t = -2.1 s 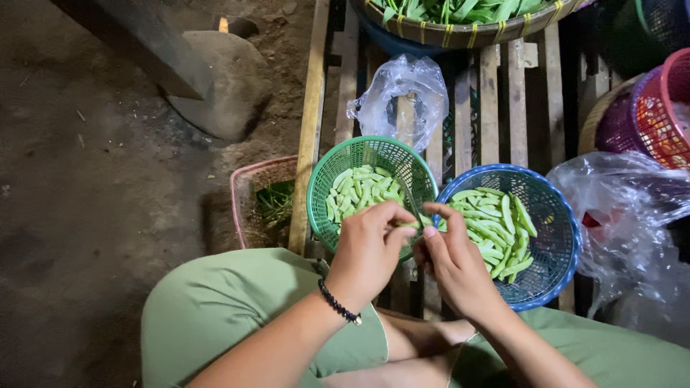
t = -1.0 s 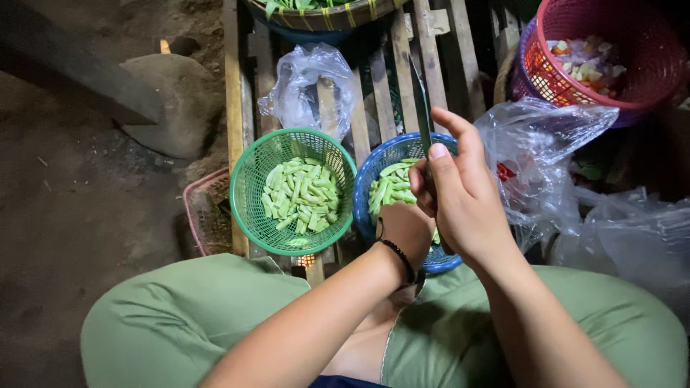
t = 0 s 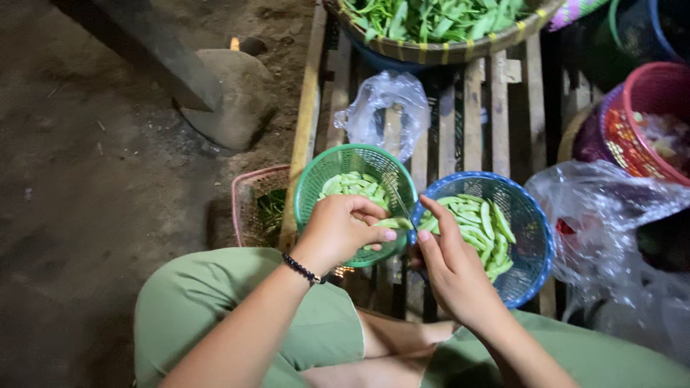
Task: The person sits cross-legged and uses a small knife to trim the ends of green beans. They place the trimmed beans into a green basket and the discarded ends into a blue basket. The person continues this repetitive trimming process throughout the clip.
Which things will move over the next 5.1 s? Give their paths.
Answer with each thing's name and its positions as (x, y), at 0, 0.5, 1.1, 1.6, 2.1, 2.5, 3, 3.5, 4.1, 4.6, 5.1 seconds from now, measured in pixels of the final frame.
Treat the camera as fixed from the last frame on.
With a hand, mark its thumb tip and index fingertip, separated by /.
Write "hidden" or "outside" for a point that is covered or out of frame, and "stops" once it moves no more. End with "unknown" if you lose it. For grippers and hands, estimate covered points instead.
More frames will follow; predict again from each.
small knife: (406, 216) (398, 216) (388, 216) (396, 216) (390, 211) (410, 209) (390, 218) (394, 217) (393, 219) (399, 213) (463, 183)
green bean: (392, 223) (382, 223) (380, 220) (387, 236) (382, 228) (396, 216) (390, 217) (393, 215) (394, 220) (397, 220) hidden
left hand: (391, 236)/(384, 222) (379, 218)/(384, 219) (376, 214)/(384, 215) (386, 226)/(393, 226) (378, 220)/(383, 208) (377, 216)/(389, 210) (377, 217)/(385, 218) (377, 219)/(384, 217) (380, 224)/(385, 222) (383, 225)/(386, 223) (391, 224)/(395, 205)
right hand: (420, 235)/(423, 198) (408, 236)/(412, 194) (404, 236)/(402, 193) (410, 230)/(405, 201) (405, 235)/(395, 215) (420, 225)/(413, 208) (403, 238)/(402, 197) (405, 235)/(410, 192) (405, 232)/(409, 211) (407, 225)/(407, 206) (472, 197)/(477, 169)

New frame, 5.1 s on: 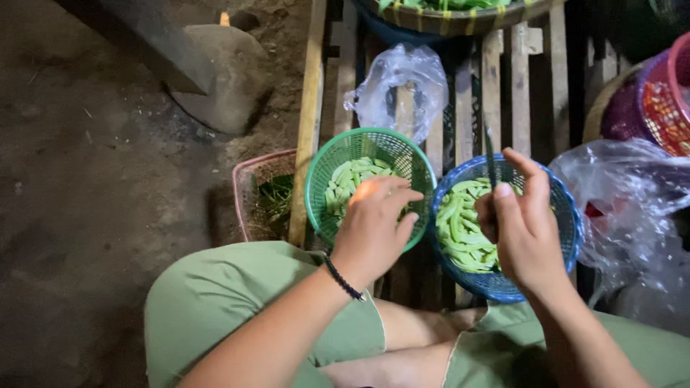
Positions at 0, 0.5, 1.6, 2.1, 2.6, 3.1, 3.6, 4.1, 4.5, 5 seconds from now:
small knife: (493, 172) (534, 158) (487, 203) (426, 219) (406, 215) (408, 217) (408, 217) (410, 217) (409, 211) (409, 218)
green bean: hidden hidden (439, 203) (394, 224) (398, 220) (398, 220) (398, 222) (402, 228) (408, 232) (402, 219)
left hand: (413, 218)/(417, 198) (474, 237)/(470, 242) (421, 212)/(428, 219) (385, 222)/(390, 223) (392, 215)/(395, 218) (392, 218)/(400, 220) (395, 220)/(401, 222) (399, 223)/(406, 223) (403, 225)/(409, 227) (391, 224)/(397, 215)
right hand: (503, 188)/(508, 156) (544, 182)/(549, 148) (489, 209)/(492, 168) (428, 239)/(427, 190) (422, 233)/(422, 187) (424, 232)/(418, 200) (422, 233)/(418, 202) (425, 230)/(422, 208) (425, 226)/(425, 215) (418, 233)/(421, 191)

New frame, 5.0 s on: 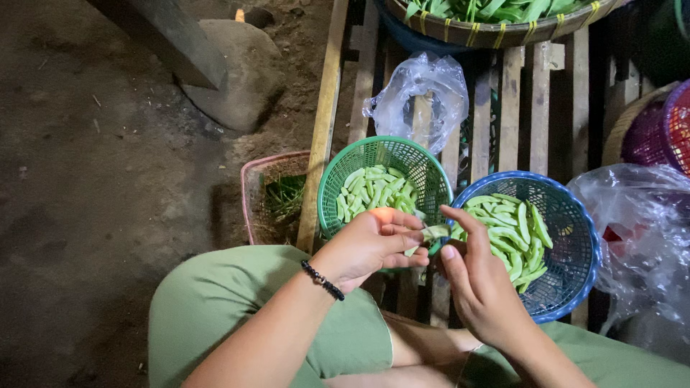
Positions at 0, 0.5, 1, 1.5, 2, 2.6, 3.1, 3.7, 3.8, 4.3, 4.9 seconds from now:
small knife: (437, 234) (426, 239) (423, 235) (421, 234) (436, 223) (551, 184) (602, 172) (542, 212) (523, 217) (455, 235) (429, 239)
green bean: hidden hidden hidden hidden hidden hidden hidden (466, 231) (451, 230) (434, 232) (425, 242)
left hand: (413, 238)/(420, 228) (413, 236)/(414, 234) (415, 240)/(413, 234) (417, 244)/(412, 237) (417, 231)/(416, 223) (475, 253)/(484, 238) (505, 259)/(500, 261) (463, 230)/(455, 230) (442, 231)/(442, 233) (422, 238)/(427, 238) (418, 238)/(424, 237)
right hand: (447, 251)/(450, 207) (440, 256)/(440, 208) (439, 254)/(442, 221) (440, 255)/(445, 226) (448, 241)/(461, 201) (562, 209)/(581, 171) (608, 202)/(627, 165) (541, 224)/(551, 181) (503, 240)/(515, 185) (465, 256)/(465, 198) (454, 256)/(444, 224)

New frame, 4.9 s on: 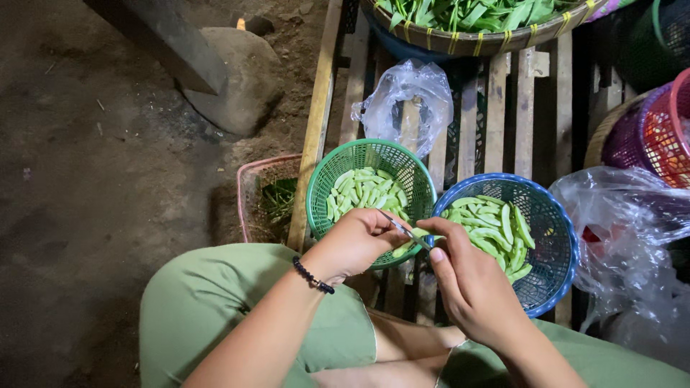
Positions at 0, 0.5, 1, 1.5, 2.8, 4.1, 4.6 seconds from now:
small knife: (413, 236) (417, 233) (494, 208) (581, 180) (431, 234) (428, 207) (416, 231)
green bean: hidden hidden hidden hidden (410, 234) (424, 237) (414, 232)
left hand: (406, 237)/(412, 236) (413, 244)/(413, 241) (429, 231)/(433, 211) (493, 243)/(489, 244) (401, 236)/(407, 239) (411, 252)/(413, 247) (406, 239)/(404, 233)
right hand: (436, 252)/(427, 222) (432, 245)/(433, 225) (486, 219)/(500, 178) (592, 204)/(607, 168) (438, 250)/(441, 201) (442, 229)/(444, 212) (429, 249)/(421, 206)

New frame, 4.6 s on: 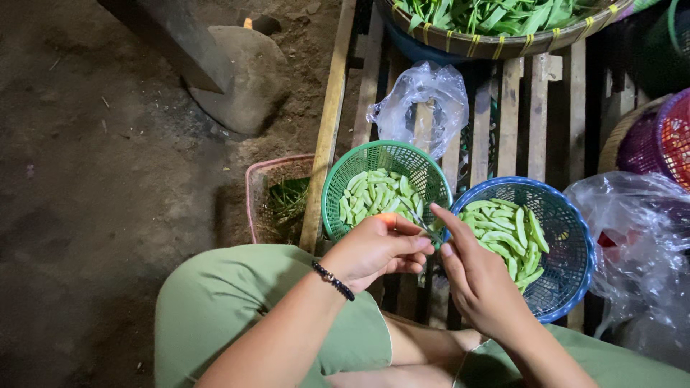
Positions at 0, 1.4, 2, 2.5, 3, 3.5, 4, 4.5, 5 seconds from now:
small knife: (432, 232) (571, 177) (594, 181) (577, 176) (481, 230) (448, 235) (442, 231) (436, 229) (442, 209)
green bean: hidden hidden hidden hidden (439, 224) (425, 233) (424, 234) (420, 240) (422, 232)
left hand: (421, 239)/(417, 234) (467, 249)/(471, 238) (506, 248)/(503, 252) (491, 255)/(488, 252) (423, 241)/(420, 234) (413, 248)/(410, 240) (415, 242)/(419, 245) stops
right hand: (446, 249)/(438, 206) (585, 210)/(583, 176) (606, 209)/(601, 175) (592, 209)/(585, 177) (486, 244)/(481, 206) (450, 253)/(451, 203) (451, 245)/(452, 200) (449, 246)/(444, 215) (461, 235)/(458, 206)

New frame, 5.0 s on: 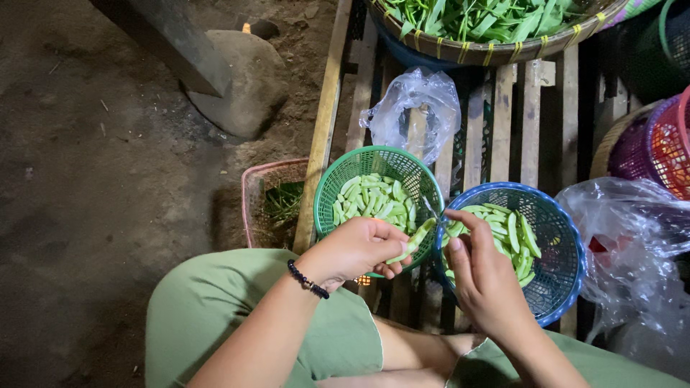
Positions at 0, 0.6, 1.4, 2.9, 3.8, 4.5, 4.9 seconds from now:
small knife: (436, 216) (421, 234) (426, 234) (413, 230) (427, 226) (547, 183) hidden
left hand: (405, 247)/(410, 253) (408, 252)/(415, 243) (412, 259)/(426, 245) (419, 260)/(420, 250) (413, 259)/(411, 245) (502, 235)/(513, 231) (510, 243)/(505, 245)
right hand: (453, 241)/(451, 213) (437, 252)/(426, 216) (439, 244)/(438, 231) (432, 251)/(434, 235) (439, 240)/(437, 219) (558, 204)/(589, 171) (608, 196)/(630, 166)

